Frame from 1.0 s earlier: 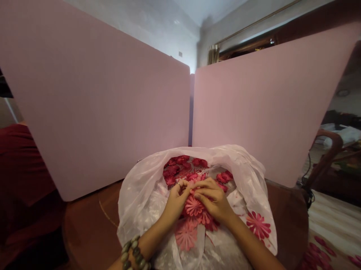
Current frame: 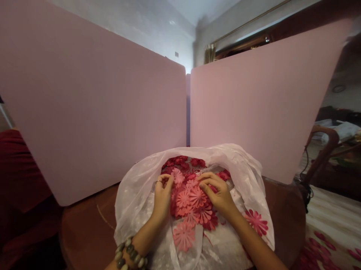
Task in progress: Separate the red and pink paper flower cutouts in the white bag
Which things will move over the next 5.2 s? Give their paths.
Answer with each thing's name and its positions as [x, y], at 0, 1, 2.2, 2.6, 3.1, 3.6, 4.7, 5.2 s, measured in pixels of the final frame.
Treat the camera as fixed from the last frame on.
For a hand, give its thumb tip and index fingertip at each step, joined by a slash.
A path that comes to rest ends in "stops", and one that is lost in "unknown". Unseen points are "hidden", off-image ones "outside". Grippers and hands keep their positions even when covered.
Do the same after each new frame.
bunch of pink paper flowers: [195, 194] [192, 186] [198, 185] [198, 184] [194, 186] stops
right hand: [200, 183]/[199, 191] [197, 186]/[191, 188] [211, 174]/[209, 179] [211, 174]/[209, 176] [196, 186]/[194, 191] stops

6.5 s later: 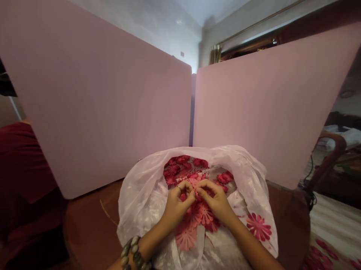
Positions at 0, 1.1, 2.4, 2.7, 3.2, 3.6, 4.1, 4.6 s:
left hand: [194, 192]/[191, 196] [197, 188]/[192, 191] [202, 193]/[200, 195] [200, 189]/[196, 196] stops
right hand: [197, 189]/[195, 192] [199, 188]/[194, 192] [204, 182]/[202, 189] [202, 183]/[200, 192] stops

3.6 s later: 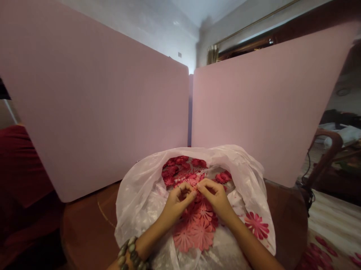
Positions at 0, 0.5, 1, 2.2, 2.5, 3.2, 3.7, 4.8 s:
left hand: [198, 191]/[193, 196] [197, 191]/[193, 197] [197, 190]/[193, 197] [192, 190]/[189, 197] [186, 192]/[181, 194] [197, 190]/[194, 195] [195, 188]/[193, 195] [195, 192]/[192, 196]
right hand: [197, 185]/[197, 194] [199, 183]/[197, 193] [199, 183]/[197, 193] [209, 175]/[209, 181] [217, 171]/[216, 176] [199, 184]/[198, 193] [198, 185]/[198, 195] [203, 181]/[203, 187]

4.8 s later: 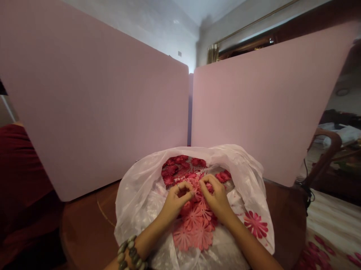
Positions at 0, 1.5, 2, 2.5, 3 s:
bunch of pink paper flowers: [196, 188] [193, 195] [200, 180] hidden hidden
left hand: [195, 192]/[192, 195] [198, 196]/[197, 188] [175, 175]/[176, 170] [197, 199]/[190, 178] [208, 198]/[202, 179]
right hand: [203, 181]/[202, 186] [196, 200]/[186, 186] [212, 180]/[202, 172] unknown

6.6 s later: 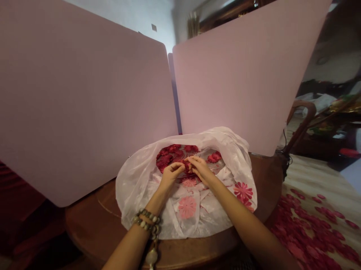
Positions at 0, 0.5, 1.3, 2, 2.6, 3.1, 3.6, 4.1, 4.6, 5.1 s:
left hand: [186, 166]/[185, 167] [186, 166]/[185, 166] [184, 164]/[182, 169] [179, 168]/[174, 172] [183, 163]/[184, 168] [185, 166]/[184, 168] [174, 164]/[175, 165] [187, 166]/[185, 171] stops
right hand: [187, 159]/[186, 162] [187, 159]/[187, 161] [189, 162]/[190, 163] [188, 164]/[190, 160] [185, 161]/[190, 167] [184, 165]/[194, 171] [190, 154]/[191, 161] [186, 158]/[183, 164] [184, 165]/[183, 162] [185, 163]/[184, 161]

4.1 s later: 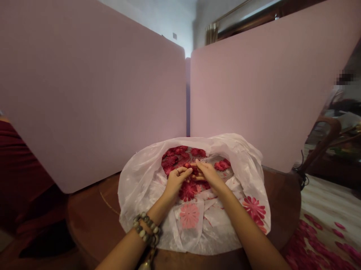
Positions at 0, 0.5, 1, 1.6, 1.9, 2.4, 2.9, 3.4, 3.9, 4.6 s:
left hand: [193, 169]/[191, 175] [195, 171]/[194, 173] [195, 172]/[193, 174] [191, 171]/[190, 173] [187, 171]/[185, 172] [185, 172]/[187, 171] [193, 170]/[193, 172] [185, 167]/[185, 173] [186, 166]/[190, 171] [188, 167]/[184, 167]
right hand: [193, 161]/[189, 167] [191, 168]/[190, 165] [192, 166]/[191, 164] [193, 164]/[191, 168] [197, 163]/[196, 165] [195, 164]/[195, 168] [192, 167]/[195, 169] [200, 162]/[200, 165] [213, 152]/[209, 158] [192, 166]/[194, 165]

